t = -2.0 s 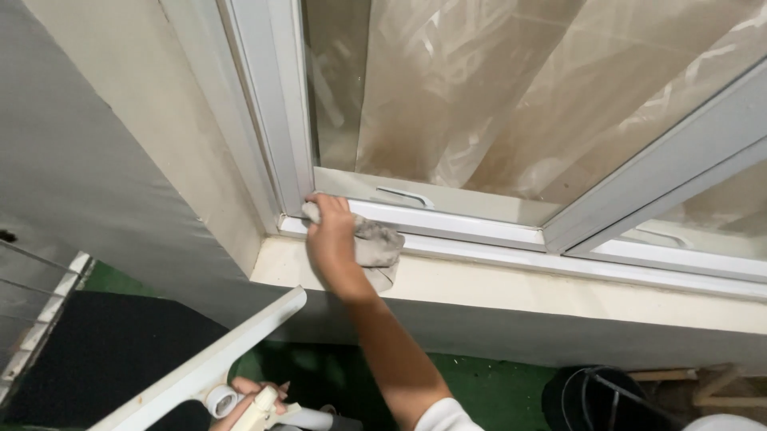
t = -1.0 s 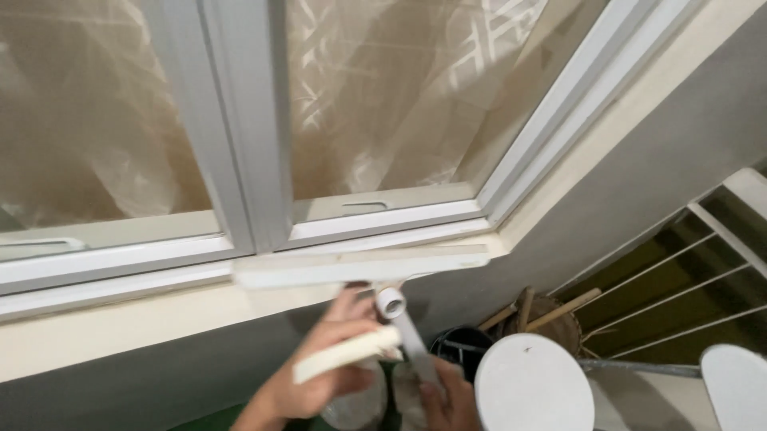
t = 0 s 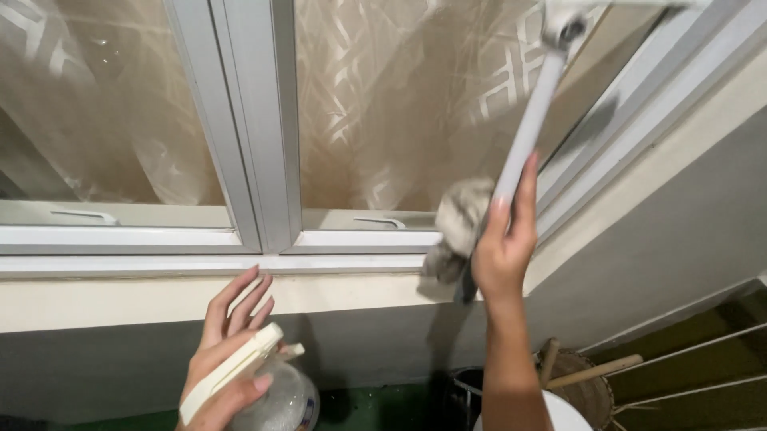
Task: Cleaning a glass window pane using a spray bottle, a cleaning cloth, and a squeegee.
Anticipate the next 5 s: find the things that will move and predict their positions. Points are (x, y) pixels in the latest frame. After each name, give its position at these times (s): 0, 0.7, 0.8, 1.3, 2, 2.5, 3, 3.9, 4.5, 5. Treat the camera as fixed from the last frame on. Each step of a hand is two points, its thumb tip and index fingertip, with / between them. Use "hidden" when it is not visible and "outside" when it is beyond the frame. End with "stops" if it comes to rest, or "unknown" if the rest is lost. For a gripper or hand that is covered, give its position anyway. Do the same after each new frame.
white squeegee: (542, 93) (537, 65) (550, 40) (518, 64) (511, 74) (464, 153) (479, 112) (439, 189) (451, 160) (410, 230)
gray cleaning cloth: (458, 227) (457, 195) (465, 179) (450, 202) (439, 206) (418, 260) (421, 226) (401, 278) (405, 259) (387, 317)
clear spray bottle with cream trigger: (266, 393) (241, 395) (241, 397) (252, 402) (259, 416) (266, 419) (263, 414) (282, 422) (268, 428) (276, 427)
left hand: (265, 378)/(288, 346) (230, 359)/(225, 320) (235, 362)/(225, 320) (244, 366)/(242, 332) (263, 392)/(248, 347) (262, 382)/(255, 346) (273, 395)/(263, 354) (286, 401)/(293, 374) (273, 404)/(280, 377) (285, 405)/(288, 377)
right hand: (503, 204)/(534, 164) (499, 156)/(534, 117) (508, 139)/(545, 99) (488, 166)/(516, 124) (477, 170)/(506, 131) (443, 233)/(466, 199) (449, 205)/(474, 171) (423, 263)/(441, 232) (433, 242)/(452, 208) (406, 297)/(419, 264)

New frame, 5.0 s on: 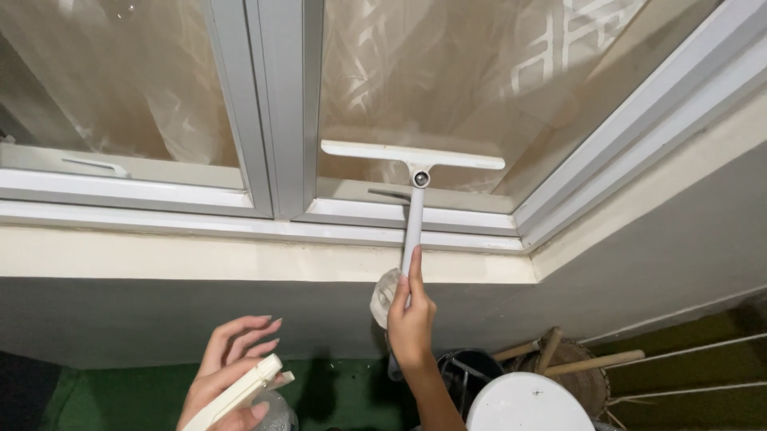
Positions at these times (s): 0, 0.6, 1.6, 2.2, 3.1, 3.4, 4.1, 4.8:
white squeegee: (416, 210) (410, 212) outside (449, 154) (624, 24) (627, 12) (631, 31) (522, 159)
gray cleaning cloth: (385, 298) (380, 293) (411, 132) (397, 266) (498, 203) (514, 155) (536, 163) (467, 264)
clear spray bottle with cream trigger: (260, 405) (259, 402) (222, 429) (228, 425) (255, 412) (262, 406) (277, 400) (290, 399)
left hand: (271, 384)/(276, 354) (263, 394)/(282, 372) (228, 380)/(229, 347) (240, 396)/(257, 367) (255, 368)/(258, 334) (269, 404)/(283, 373) (284, 386)/(294, 355) (299, 382)/(307, 371)
right hand: (406, 280)/(423, 247) (399, 279)/(414, 252) (463, 82)/(518, 38) (426, 233)/(453, 200) (566, 137)/(609, 94) (575, 116)/(616, 73) (590, 125)/(625, 79) (500, 238)/(521, 206)

